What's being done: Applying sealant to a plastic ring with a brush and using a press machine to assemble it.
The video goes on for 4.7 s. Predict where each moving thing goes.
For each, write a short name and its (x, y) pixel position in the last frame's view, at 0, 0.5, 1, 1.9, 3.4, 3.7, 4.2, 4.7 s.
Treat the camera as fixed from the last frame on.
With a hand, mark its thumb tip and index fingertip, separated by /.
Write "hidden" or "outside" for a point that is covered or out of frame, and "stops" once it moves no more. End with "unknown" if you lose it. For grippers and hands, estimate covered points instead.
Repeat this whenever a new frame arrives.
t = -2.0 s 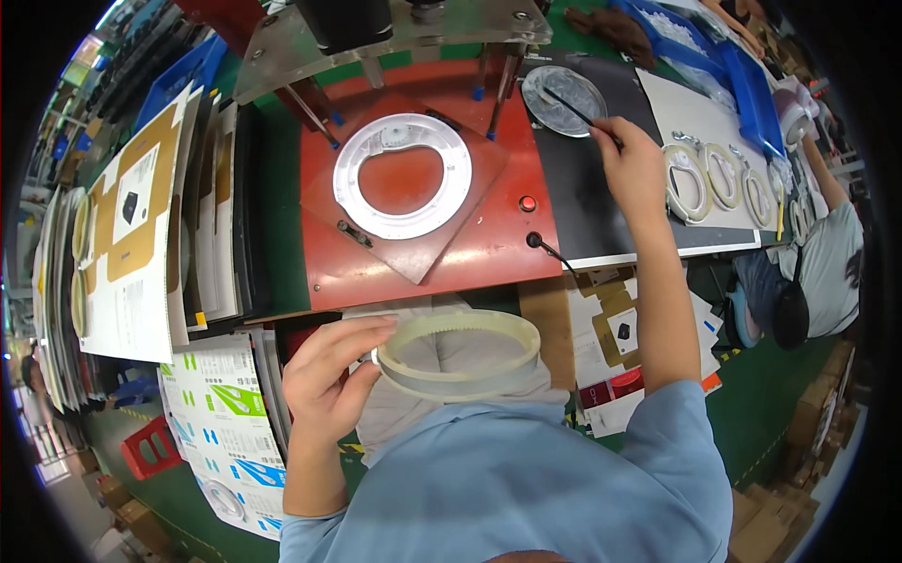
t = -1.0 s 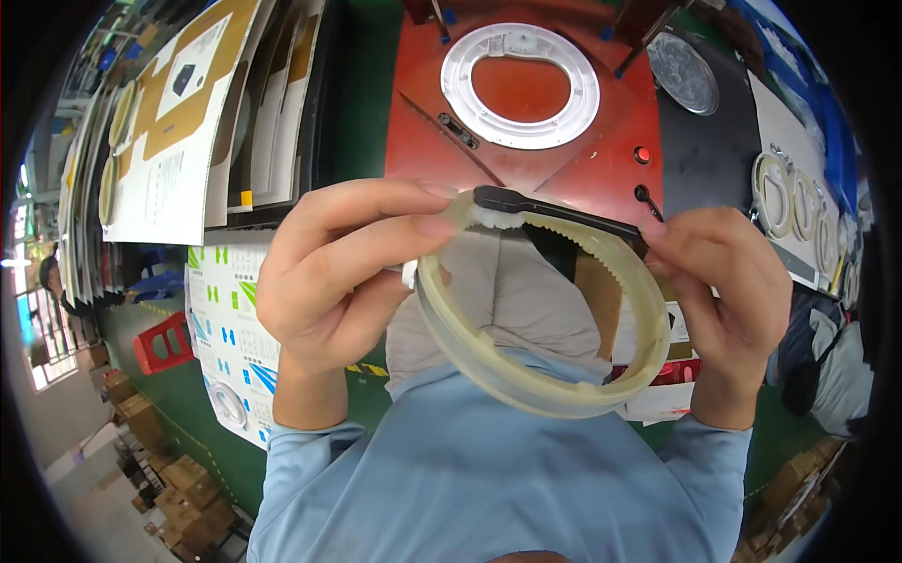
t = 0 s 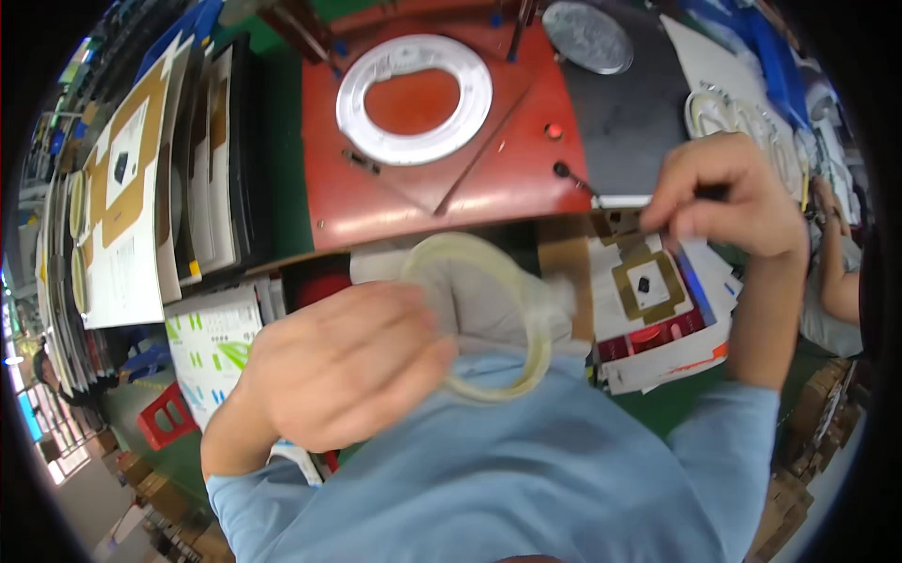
black-handled brush: (609, 258) (622, 86) (633, 94) stops
translucent toothed ring with clasp: (476, 317) (389, 275) (411, 128) (422, 64) (405, 77) (413, 70) stops
left hand: (410, 361)/(433, 342) (293, 286)/(295, 248) (330, 153)/(319, 135) (376, 147)/(370, 125) (438, 107)/(413, 68) (372, 139)/(362, 103) (345, 178)/(320, 142) (325, 175)/(303, 143)
right hand: (678, 226)/(659, 206) (625, 107)/(633, 96) (394, 193)/(413, 148) (453, 126)/(455, 103) unknown

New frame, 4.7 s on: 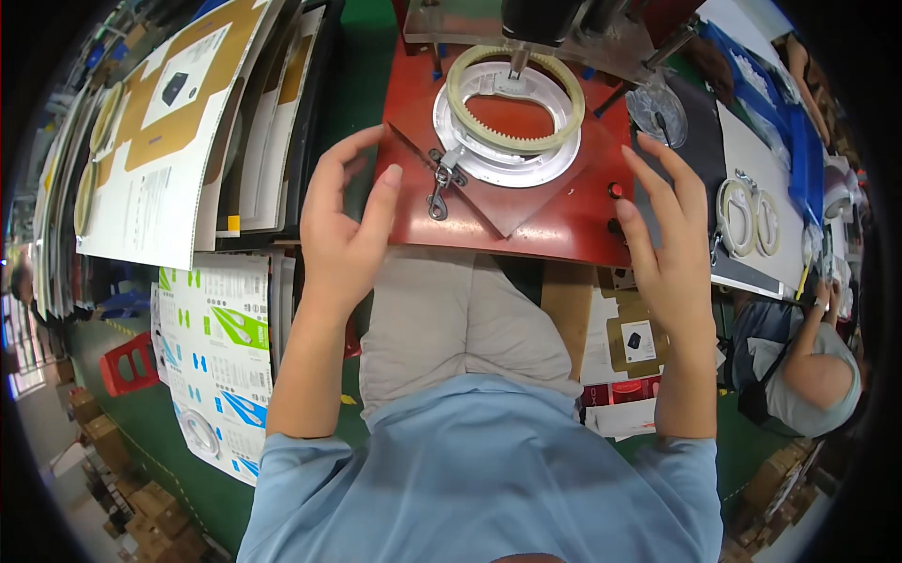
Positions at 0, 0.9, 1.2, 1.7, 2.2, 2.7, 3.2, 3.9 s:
translucent toothed ring with clasp: (516, 99) (514, 103) (512, 101) (511, 101) (518, 107) (511, 120) (514, 120) (504, 129)
left hand: (396, 173)/(379, 134) (471, 173)/(479, 160) (461, 170)/(466, 160) (460, 182)/(470, 164) (452, 195)/(474, 164) (444, 175)/(445, 146) (469, 112)/(464, 92) (459, 107)/(466, 101)
right hand: (622, 205)/(625, 157) (544, 163)/(536, 141) (533, 159)/(525, 136) (536, 161)/(529, 135) (534, 171)/(524, 145) (512, 174)/(503, 153) (517, 180)/(501, 156) (525, 107)/(545, 71)

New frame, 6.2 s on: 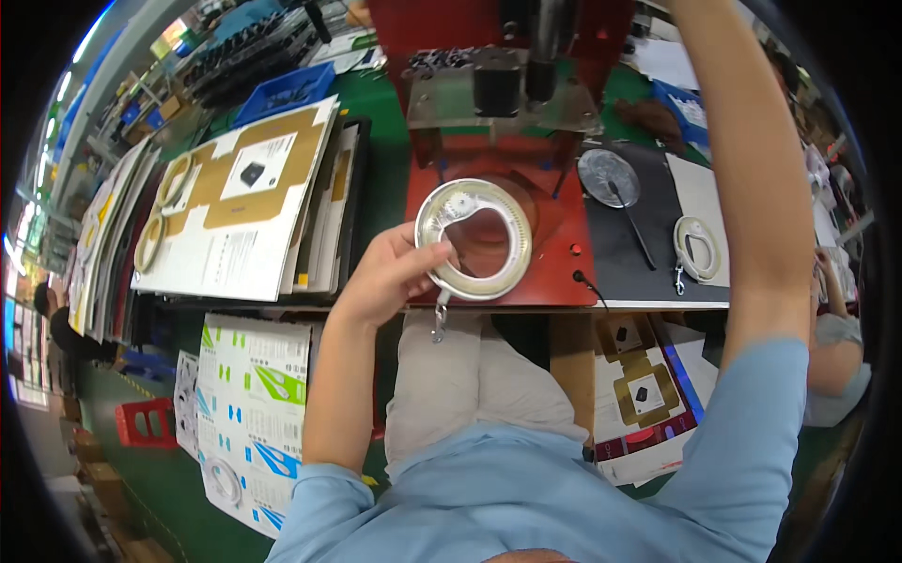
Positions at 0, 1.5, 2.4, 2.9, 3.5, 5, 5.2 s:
translucent toothed ring with clasp: (475, 239) (604, 271) (746, 255) stops
white plastic ring housing: (474, 239) (599, 271) (746, 255) stops
white plastic ring housing: (224, 481) (224, 481) (224, 481) (221, 479) (296, 392) (491, 208) (491, 208)
green and blue printed sheet: (254, 419) (254, 419) (254, 419) (254, 419) (254, 419) (224, 433) (236, 443)
left hand: (446, 247)/(446, 249) (568, 314)/(565, 294) (390, 371)/(391, 367) (234, 467)/(218, 465) (275, 407)/(273, 382) (251, 478)/(245, 458) (179, 516)/(180, 508)
right hand: outside (614, 312)/(600, 303) (757, 264)/(754, 271) (522, 372)/(519, 372) (480, 380)/(477, 380) (393, 384)/(378, 356) (339, 376)/(308, 306)

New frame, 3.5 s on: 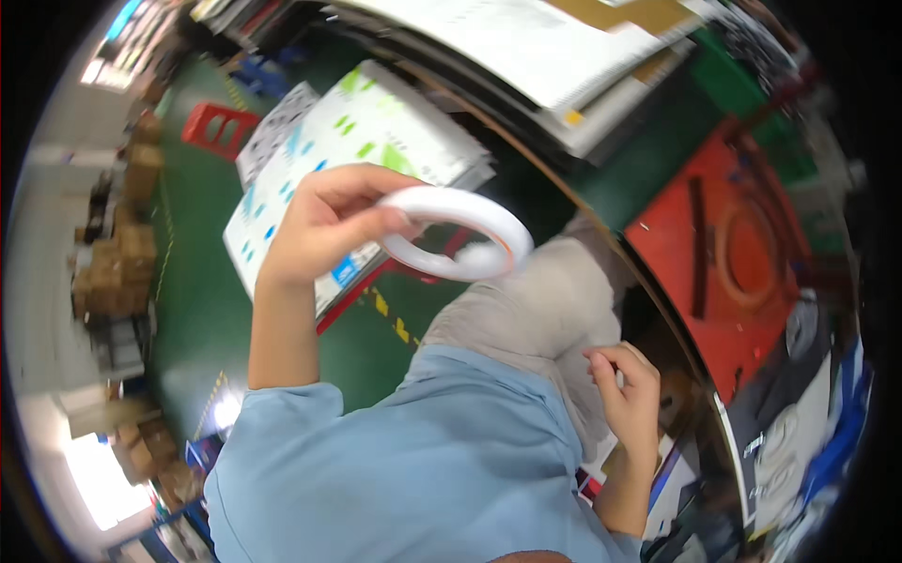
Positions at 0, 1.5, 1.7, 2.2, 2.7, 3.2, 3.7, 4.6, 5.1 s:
white plastic ring housing: (454, 234) (750, 255) stops
green and blue printed sheet: (352, 155) (300, 198) (314, 222) (618, 292) (627, 509) (625, 518) (740, 493) stops
translucent toothed ring with clasp: outside outside outside outside outside outside (700, 328) (661, 383) (661, 342)
left hand: (400, 221)/(419, 190) (291, 257)/(301, 233) (173, 274)/(180, 268) outside outside outside (450, 96)/(466, 53) (654, 361)/(687, 339) (644, 325)/(673, 300)
right hand: (594, 358)/(591, 355) (536, 296)/(549, 259) (515, 256)/(570, 162) (730, 488)/(751, 474) outside (573, 562)/(569, 556) (629, 458)/(632, 458) (706, 415)/(725, 408) (783, 381)/(783, 379)

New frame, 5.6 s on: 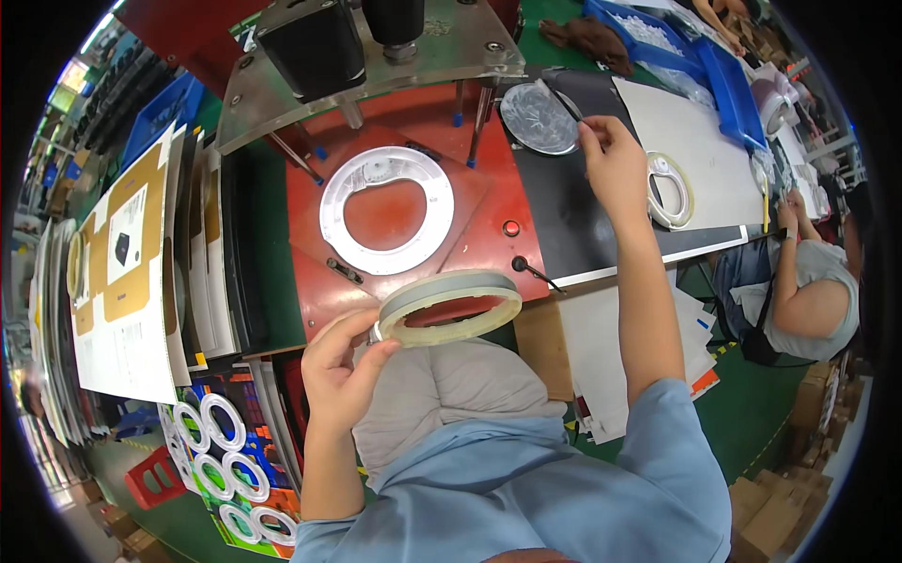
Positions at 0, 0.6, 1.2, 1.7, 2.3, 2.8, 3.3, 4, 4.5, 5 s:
black-handled brush: (575, 115) (563, 105) (573, 107) (554, 104) (544, 109) (569, 124) (591, 134) (589, 125) (585, 141) (579, 146)
right hand: (580, 128)/(585, 128) (573, 114)/(577, 119) (581, 115)/(586, 120) (564, 110)/(569, 113) (559, 117)/(558, 117) (592, 133)/(588, 125) (609, 149)/(606, 140) (611, 141)/(604, 133) (608, 163)/(603, 149) (603, 170)/(599, 158)

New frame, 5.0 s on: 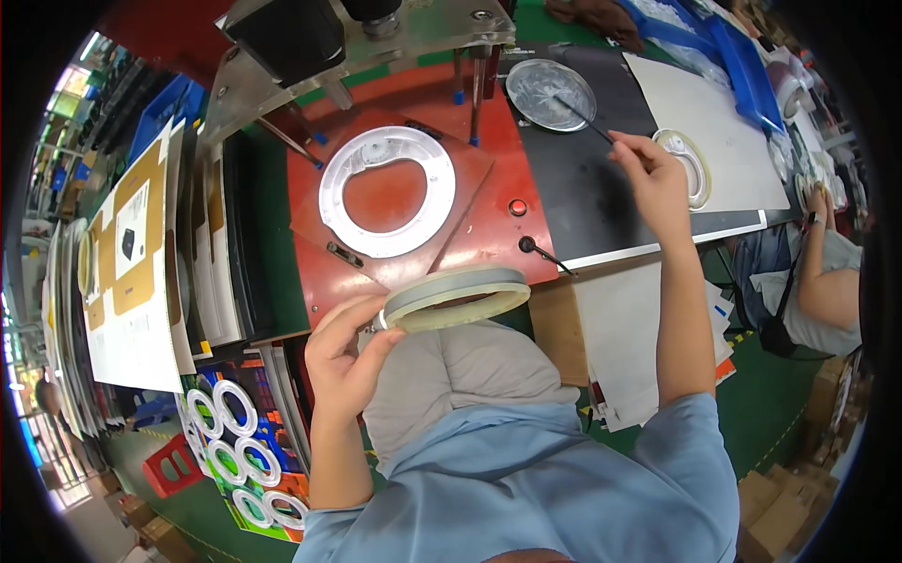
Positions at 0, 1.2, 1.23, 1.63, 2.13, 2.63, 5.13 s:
black-handled brush: (592, 124) (476, 304) (470, 306) (524, 315) (584, 394) (596, 130) (600, 162)
translucent toothed ring with clasp: (457, 298) (458, 375) (457, 376) (458, 390) (478, 399) (414, 360) (429, 146)
left hand: (400, 337)/(384, 301) (369, 374)/(356, 338) (367, 373)/(353, 338) (366, 383)/(357, 352) (420, 414)/(439, 412) (337, 379)/(327, 352) (431, 185)/(405, 153)
right hand: (617, 148)/(612, 136) (569, 299)/(544, 279) (565, 299)/(538, 279) (625, 341)/(597, 295) (640, 369)/(640, 353) (614, 157)/(615, 146) unknown

